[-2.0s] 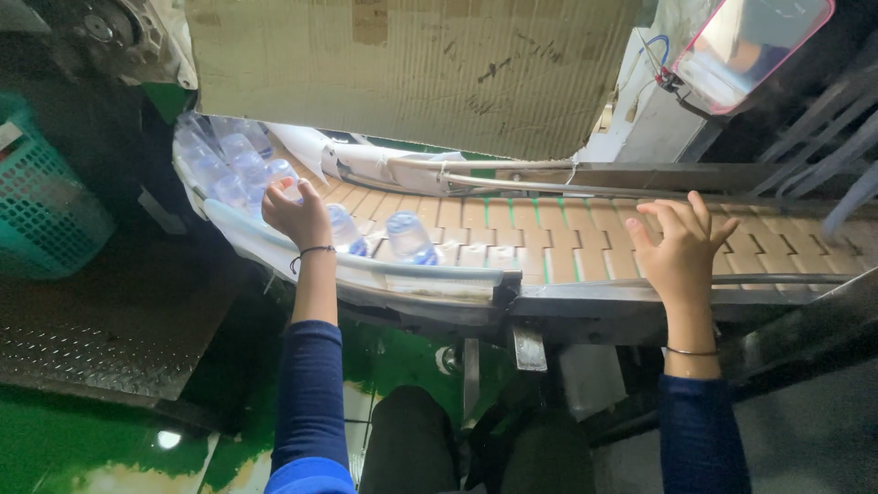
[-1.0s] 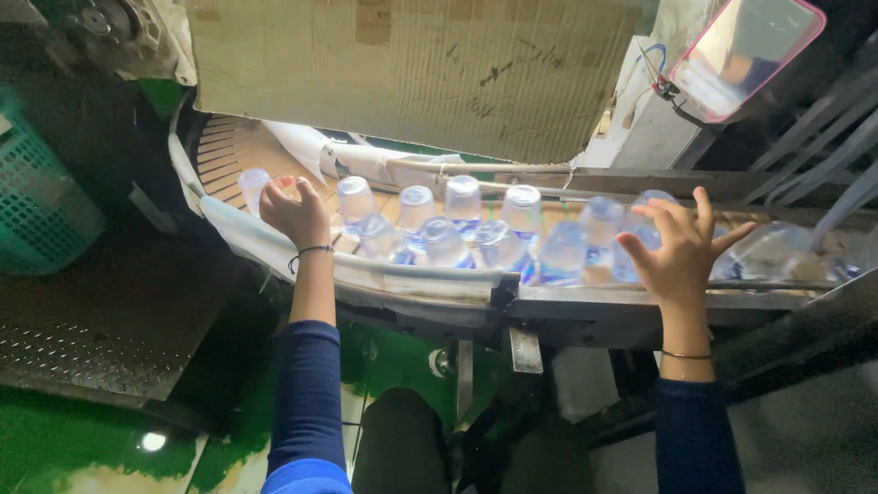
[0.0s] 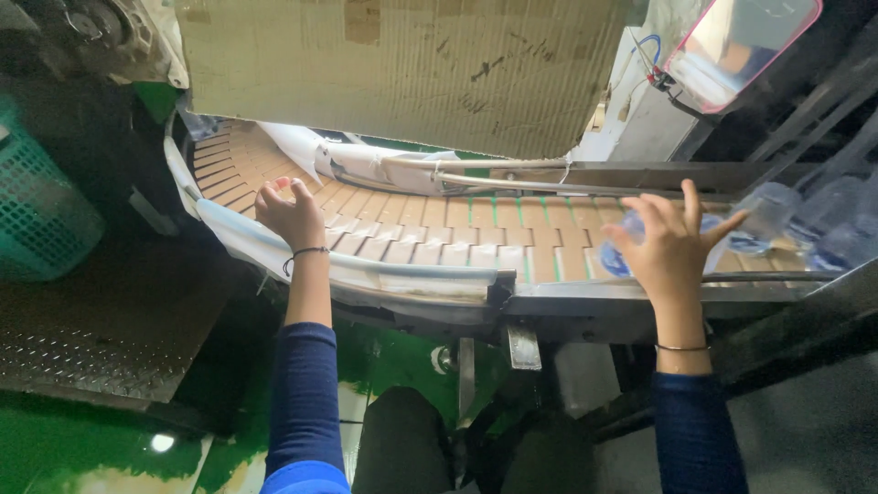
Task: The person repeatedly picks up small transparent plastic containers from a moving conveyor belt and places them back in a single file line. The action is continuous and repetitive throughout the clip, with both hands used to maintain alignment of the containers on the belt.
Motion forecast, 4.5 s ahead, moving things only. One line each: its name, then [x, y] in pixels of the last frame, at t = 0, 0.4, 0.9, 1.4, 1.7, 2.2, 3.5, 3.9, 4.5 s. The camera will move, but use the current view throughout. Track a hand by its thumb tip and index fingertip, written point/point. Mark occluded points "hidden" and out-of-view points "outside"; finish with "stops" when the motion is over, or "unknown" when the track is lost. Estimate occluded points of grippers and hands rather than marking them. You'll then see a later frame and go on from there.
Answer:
clear plastic water cup with blue lid: [628, 244] [627, 238] [651, 236] [631, 236] [742, 232] hidden hidden hidden hidden
right hand: [607, 229]/[624, 205] [667, 201]/[654, 210] [640, 217]/[664, 196] [619, 221]/[646, 193] [654, 208]/[652, 209] [608, 242]/[625, 213] [624, 220]/[633, 210] [619, 223]/[629, 214] [602, 227]/[618, 211]

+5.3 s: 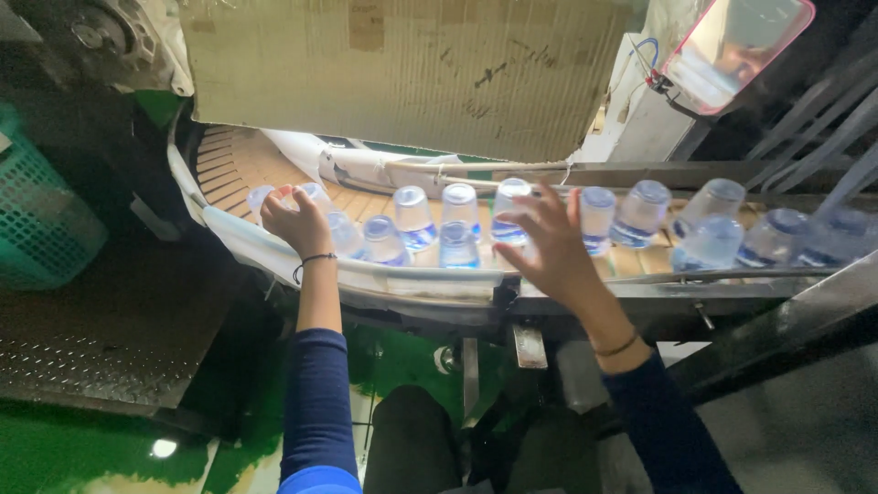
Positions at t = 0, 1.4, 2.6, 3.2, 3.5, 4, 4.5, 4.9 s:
clear plastic water cup with blue lid: hidden hidden hidden [364, 243] [364, 243] [699, 237] [771, 133] [618, 213]
right hand: [494, 245]/[497, 219] [585, 218]/[604, 192] [586, 219]/[609, 209] [610, 210]/[618, 205] [538, 212]/[550, 206] [690, 248]/[648, 208] [782, 138]/[774, 114] [632, 204]/[649, 169]

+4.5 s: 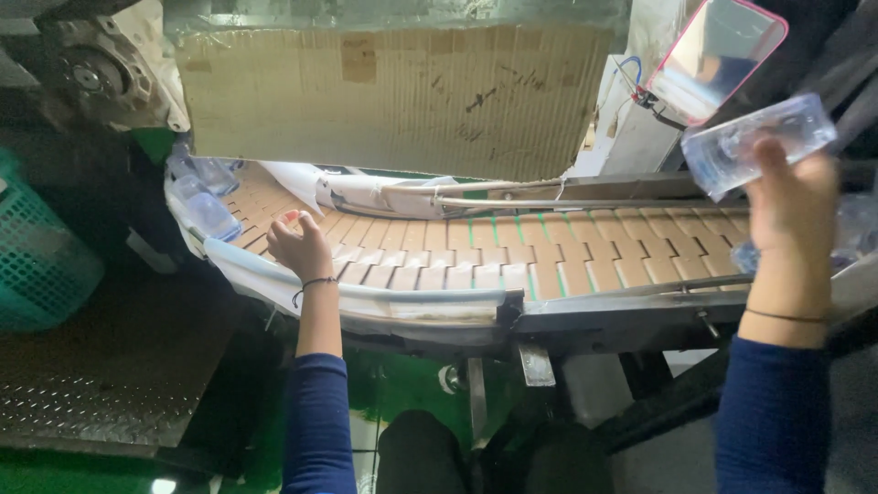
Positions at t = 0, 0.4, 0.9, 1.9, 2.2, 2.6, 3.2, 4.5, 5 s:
clear plastic water cup with blue lid: [757, 144] [615, 226] [742, 242] hidden hidden hidden hidden hidden hidden
clear plastic water cup with blue lid: hidden hidden hidden [398, 266] [398, 266] [708, 247] [629, 306] [763, 249] hidden
right hand: [768, 148]/[758, 125] [629, 216]/[642, 181] [518, 262]/[514, 230] [498, 310]/[497, 266] [605, 265]/[622, 229] [682, 245]/[710, 215] [663, 276]/[633, 254] [626, 259]/[632, 254] [547, 270]/[548, 248]

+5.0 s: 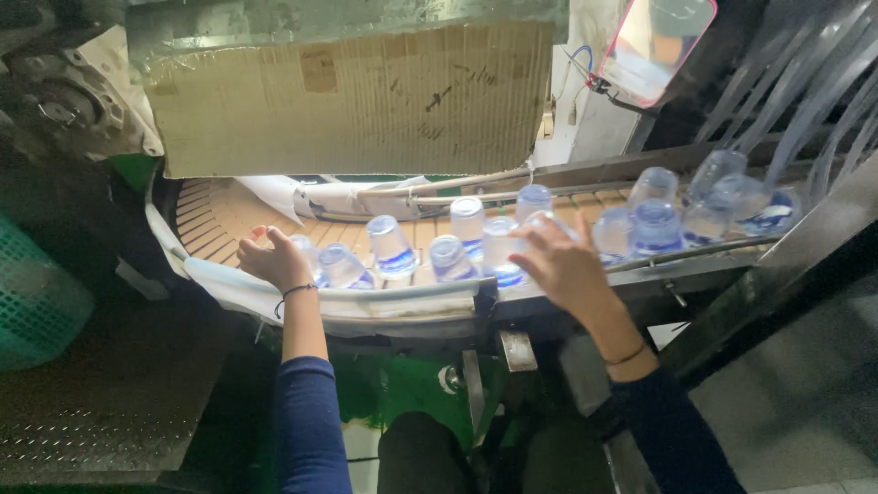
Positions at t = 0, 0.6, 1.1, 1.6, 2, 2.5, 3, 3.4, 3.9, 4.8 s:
clear plastic water cup with blue lid: hidden hidden hidden hidden hidden hidden [454, 226] [338, 232] [433, 258] hidden
clear plastic water cup with blue lid: hidden hidden hidden hidden hidden hidden hidden [597, 227] [578, 241] hidden
left hand: [270, 230]/[264, 234] [270, 230]/[265, 233] [272, 231]/[263, 233] [274, 238]/[243, 228] [332, 227]/[334, 218] [359, 273]/[360, 267] [406, 186]/[443, 188] [273, 204]/[309, 185] [428, 227]/[428, 235] [289, 246]/[280, 259]
right hand: [510, 255]/[510, 234] [489, 286]/[486, 248] [583, 235]/[585, 229] [603, 218]/[605, 225] [608, 215]/[607, 223] [628, 209]/[626, 219] [614, 207]/[621, 204] [584, 214]/[588, 183] [560, 212]/[571, 182] [649, 210]/[642, 217]

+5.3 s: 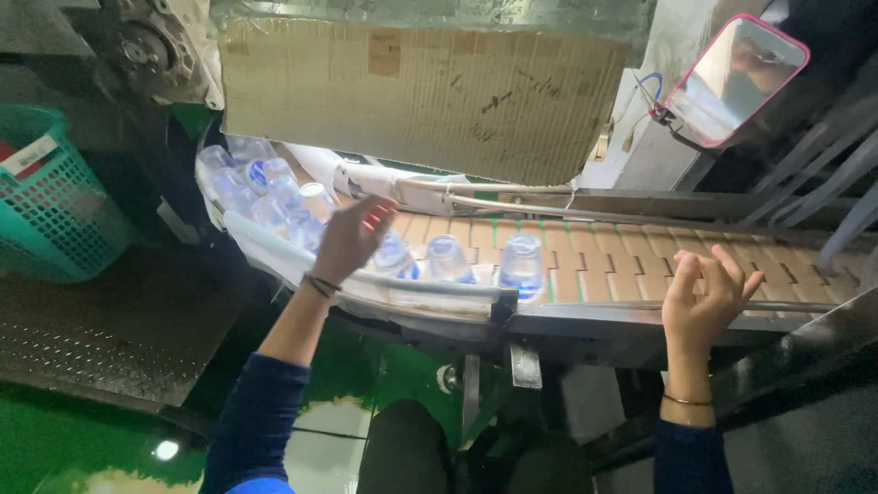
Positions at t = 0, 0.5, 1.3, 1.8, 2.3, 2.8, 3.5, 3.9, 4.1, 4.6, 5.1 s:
clear plastic water cup with blue lid: hidden hidden [403, 192] [413, 251] [619, 264] [663, 270] hidden hidden hidden hidden hidden
clear plastic water cup with blue Summit lid: hidden hidden hidden hidden hidden hidden hidden hidden hidden [591, 292] [741, 315]
left hand: [390, 214]/[393, 207] [321, 232]/[326, 216] [384, 172]/[399, 178] [436, 256]/[417, 208] [366, 233]/[344, 203] [379, 237]/[358, 227] [389, 235]/[378, 228] [401, 261]/[399, 250] [369, 347]/[372, 338] [402, 275]/[398, 263] [396, 281]/[400, 278]
right hand: [692, 257]/[678, 260] [701, 259]/[693, 254] [641, 260]/[663, 249] [654, 255]/[665, 247] [610, 272]/[643, 247] [631, 256]/[673, 233] [662, 250]/[680, 240] [634, 226]/[658, 205] [683, 231]/[714, 202] [572, 312]/[589, 246] [715, 309]/[752, 292]

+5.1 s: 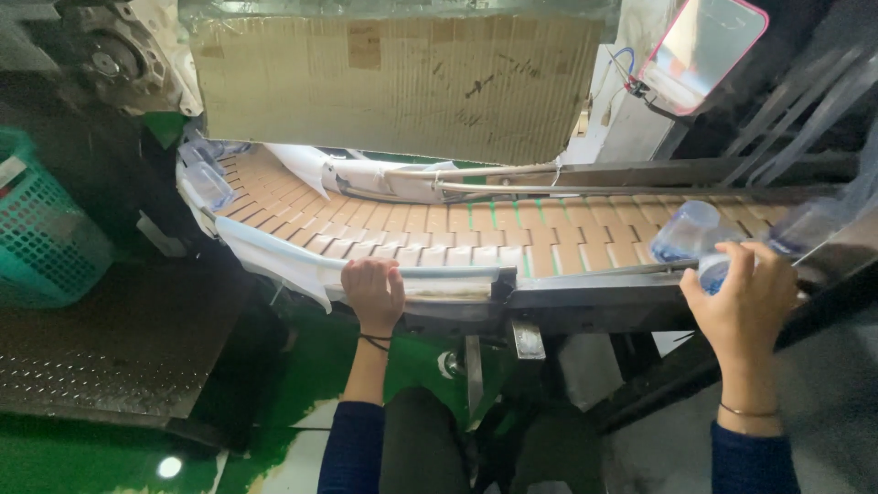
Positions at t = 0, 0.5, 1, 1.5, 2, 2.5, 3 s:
clear plastic water cup with blue Summit lid: [719, 272] [516, 337] [518, 345] [602, 334] [573, 289] [413, 305] [422, 233]
clear plastic water cup with blue lid: hidden hidden hidden [362, 240] [362, 240] [636, 206] [691, 155]
left hand: [391, 270]/[395, 267] [391, 272]/[392, 270] [392, 274]/[392, 267] [391, 271]/[391, 265] [410, 272]/[399, 255] [392, 326]/[422, 288] [438, 252]/[408, 199]
right hand: [696, 269]/[728, 248] [534, 333]/[491, 330] [533, 338]/[488, 343] [638, 341]/[579, 309] [558, 326]/[627, 231] [645, 208]/[616, 187] [669, 158]/[716, 130]

